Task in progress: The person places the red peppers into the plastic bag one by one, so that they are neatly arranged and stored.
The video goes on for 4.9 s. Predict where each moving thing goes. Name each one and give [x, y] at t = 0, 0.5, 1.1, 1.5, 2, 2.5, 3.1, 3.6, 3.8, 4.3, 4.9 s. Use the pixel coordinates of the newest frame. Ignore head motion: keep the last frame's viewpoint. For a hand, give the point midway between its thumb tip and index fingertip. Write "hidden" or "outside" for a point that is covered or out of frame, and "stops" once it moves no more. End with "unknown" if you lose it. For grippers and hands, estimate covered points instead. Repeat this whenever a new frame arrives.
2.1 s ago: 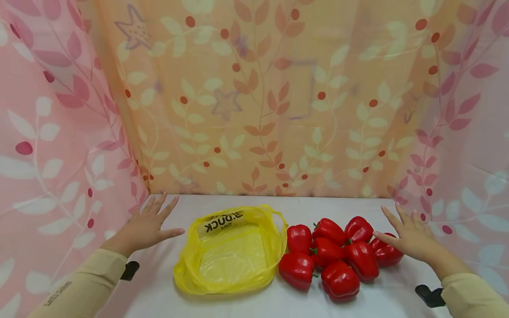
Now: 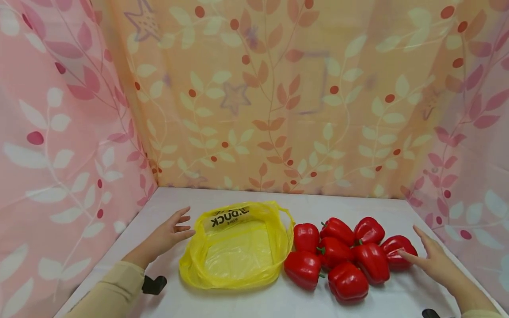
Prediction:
red bell pepper: [398, 253] [398, 253] [398, 253] [398, 252] [398, 251] [397, 249] [398, 247] [399, 247] [398, 246] [400, 245] [403, 232]
left hand: [190, 220] [194, 229] [196, 237] stops
right hand: [410, 239] [407, 244] [405, 246] [406, 247] [406, 250] [406, 246] [405, 249] [404, 249] [405, 249] [407, 247] [411, 235]

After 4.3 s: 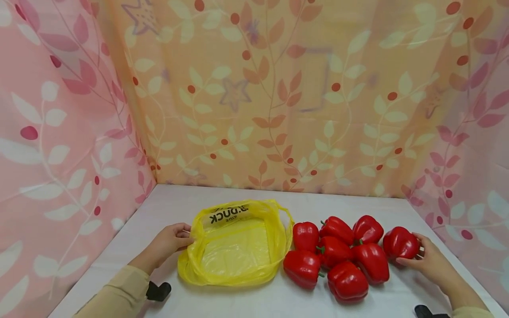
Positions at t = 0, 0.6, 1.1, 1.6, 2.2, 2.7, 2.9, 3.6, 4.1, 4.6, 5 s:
red bell pepper: [401, 245] [404, 232] [395, 219] [380, 212] [361, 207] [342, 205] [334, 204] [316, 203] [299, 203] [285, 203] [272, 207]
right hand: [407, 247] [412, 235] [402, 223] [385, 214] [366, 208] [347, 206] [338, 205] [319, 204] [300, 203] [287, 203] [273, 207]

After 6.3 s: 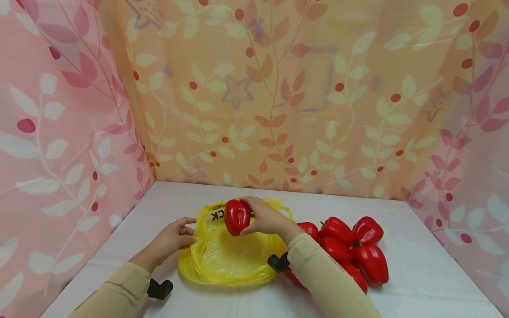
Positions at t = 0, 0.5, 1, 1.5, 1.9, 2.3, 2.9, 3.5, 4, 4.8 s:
red bell pepper: [237, 216] [228, 219] [222, 223] [218, 226] stops
right hand: [238, 217] [229, 219] [222, 223] [217, 226] [216, 226] [216, 226] [218, 224] [219, 224] [220, 223] [235, 216]

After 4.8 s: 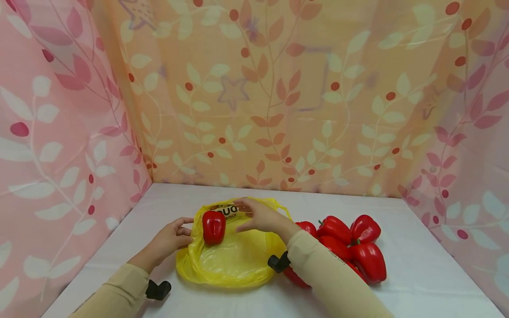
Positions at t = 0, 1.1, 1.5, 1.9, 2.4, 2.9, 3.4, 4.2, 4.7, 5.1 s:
right hand: [232, 217] [287, 207] [312, 212] [337, 218] [358, 229] [371, 243] [373, 253] [378, 264] stops

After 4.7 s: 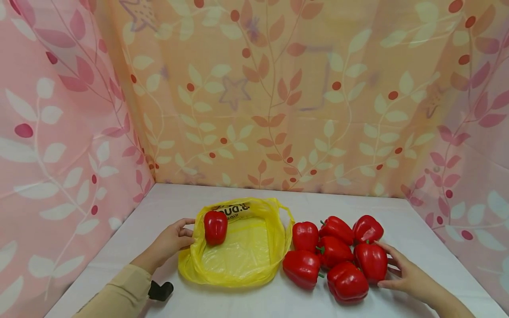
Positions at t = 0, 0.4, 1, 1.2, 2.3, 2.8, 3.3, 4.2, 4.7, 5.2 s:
red bell pepper: [371, 261] [372, 261] [372, 261] [373, 259] [374, 246] [369, 234] [356, 226] [318, 214] [297, 211] [281, 207]
right hand: [378, 264] [378, 264] [379, 264] [380, 263] [383, 247] [377, 235] [365, 226] [325, 213] [302, 210] [285, 205]

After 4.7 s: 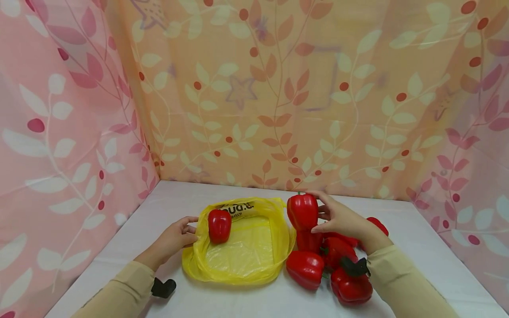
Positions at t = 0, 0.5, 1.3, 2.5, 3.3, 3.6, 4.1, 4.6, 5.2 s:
red bell pepper: [303, 211] [286, 206] [263, 208] [246, 218] [244, 224] stops
right hand: [307, 211] [290, 205] [265, 207] [247, 218] [245, 223] [244, 223] [243, 222] [245, 221] [248, 221]

